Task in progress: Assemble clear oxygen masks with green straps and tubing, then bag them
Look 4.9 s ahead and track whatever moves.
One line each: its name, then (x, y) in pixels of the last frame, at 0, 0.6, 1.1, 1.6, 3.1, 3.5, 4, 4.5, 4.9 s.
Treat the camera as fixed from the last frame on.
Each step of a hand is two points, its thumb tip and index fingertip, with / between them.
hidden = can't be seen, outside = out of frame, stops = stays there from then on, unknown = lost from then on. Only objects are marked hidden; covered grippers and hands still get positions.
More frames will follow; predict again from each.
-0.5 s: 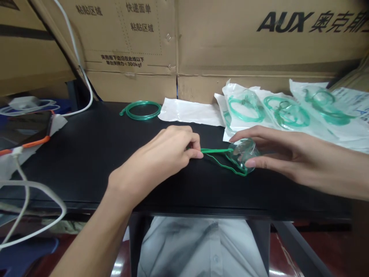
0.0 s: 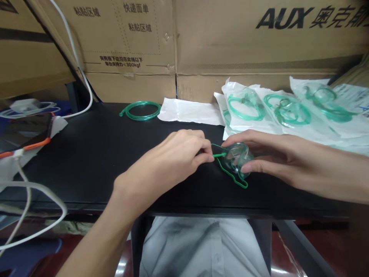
clear oxygen mask: hidden (239, 159) (252, 131) (237, 145) (240, 130) (234, 132) (235, 131) (237, 139) (243, 147)
green elastic strap: (225, 166) (226, 163) (172, 159) (95, 159) stops
metal nose clip: hidden (251, 154) hidden hidden (237, 118) (234, 117) (234, 118) (234, 118) (234, 132)
left hand: (208, 157)/(207, 160) (213, 165)/(221, 146) (159, 152)/(163, 153) (145, 133)/(148, 132) (239, 122)/(233, 123) (236, 123)/(232, 131) (234, 124)/(234, 129) (235, 124)/(233, 120) (237, 149)/(245, 124)

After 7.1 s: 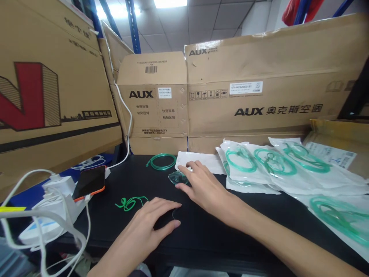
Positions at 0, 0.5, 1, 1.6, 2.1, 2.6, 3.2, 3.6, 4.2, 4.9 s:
white and clear packaging bag: (240, 160) (240, 160) (240, 160) (241, 160) (233, 152) (246, 140) (247, 161) (238, 162) (191, 155) (195, 162)
coiled green tubing: (240, 160) (240, 160) (240, 160) (242, 160) (234, 150) (242, 136) (243, 157) (241, 158) (291, 139) (281, 140)
clear oxygen mask: (243, 153) (243, 153) (243, 153) (242, 153) (233, 143) (239, 123) (234, 139) (230, 143) (260, 127) (252, 132)
green elastic strap: hidden hidden hidden hidden hidden (236, 119) (232, 137) (226, 141) (256, 126) (248, 132)
left hand: (178, 220)/(183, 208) (185, 215)/(189, 199) (248, 165)/(240, 160) (236, 152)/(232, 154) (229, 143)/(225, 144) (222, 134)/(224, 132) (218, 127)/(222, 134) (204, 135)/(201, 140) (169, 143)/(166, 143) (205, 169)/(204, 163)
right hand: (180, 186)/(178, 173) (258, 245)/(243, 228) unknown

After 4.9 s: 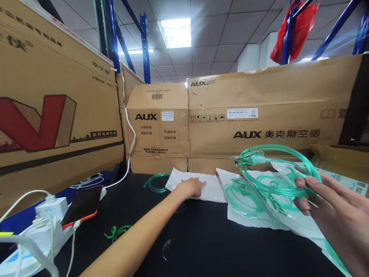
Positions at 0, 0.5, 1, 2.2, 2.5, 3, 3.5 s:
coiled green tubing: (279, 170) (270, 174) (248, 196) (220, 270) (224, 276) outside outside
clear oxygen mask: (250, 158) (243, 163) (224, 185) (202, 233) (209, 229) (231, 254) (229, 258)
green elastic strap: (246, 159) (240, 163) (220, 188) (203, 240) (207, 239) (225, 259) outside
left hand: (205, 193)/(204, 186) (223, 199)/(218, 187) (193, 190)/(190, 186) (183, 236)/(180, 235) (206, 231)/(195, 219) (236, 264)/(228, 254) (231, 264)/(219, 257)
right hand: (302, 180)/(302, 178) (293, 178)/(292, 181) (273, 197)/(267, 192) (213, 237)/(205, 217) (221, 235)/(215, 228) (243, 257)/(241, 268) (248, 268)/outside

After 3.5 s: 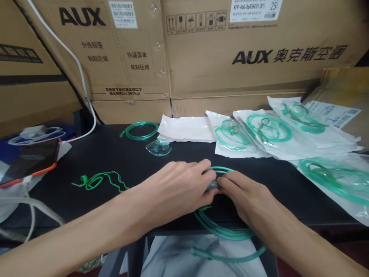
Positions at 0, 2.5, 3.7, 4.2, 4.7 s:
coiled green tubing: (226, 214) (234, 212) (176, 124) (140, 127) (133, 127)
clear oxygen mask: (212, 185) (164, 165) stops
green elastic strap: (205, 207) (175, 170) stops
left hand: (213, 190)/(202, 186) (214, 175)/(215, 179) (159, 107)/(165, 105) (130, 121)/(128, 121) (165, 161)/(165, 146)

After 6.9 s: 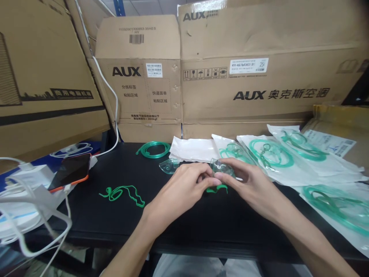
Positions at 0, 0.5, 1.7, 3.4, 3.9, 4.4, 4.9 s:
clear oxygen mask: (223, 171) hidden (233, 171) (260, 184) (259, 172) (251, 184) (223, 201)
green elastic strap: (217, 188) (224, 185) (219, 182) (198, 152) (229, 178) (199, 182) (130, 141)
left hand: (220, 179)/(213, 187) (207, 185)/(204, 185) (224, 176)/(221, 180) (153, 123)/(153, 130) (211, 159)/(203, 145) (208, 162)/(209, 167) (106, 122)/(108, 133)

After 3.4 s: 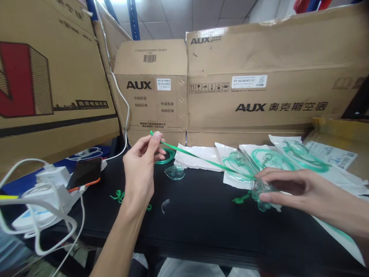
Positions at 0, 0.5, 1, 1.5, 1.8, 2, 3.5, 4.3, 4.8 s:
clear oxygen mask: (262, 192) (261, 180) (252, 193) (224, 209) (231, 204) (230, 202) (218, 177) (221, 181) (223, 177)
green elastic strap: (203, 159) (232, 185) (203, 188) (143, 148) (134, 169) (140, 187) stops
left hand: (165, 133)/(164, 138) (216, 166)/(207, 153) (212, 168)/(213, 174) (127, 132)/(127, 140) (125, 154)/(126, 158) (130, 170)/(126, 173) (219, 171)/(223, 181) (221, 174)/(212, 171) (225, 175)/(225, 178)
right hand: (258, 196)/(263, 199) (255, 187)/(253, 180) (245, 200)/(245, 193) (219, 216)/(221, 216) (225, 209)/(223, 206) (223, 206)/(221, 203) (220, 177)/(215, 164) (221, 175)/(215, 165) (224, 172)/(220, 164)

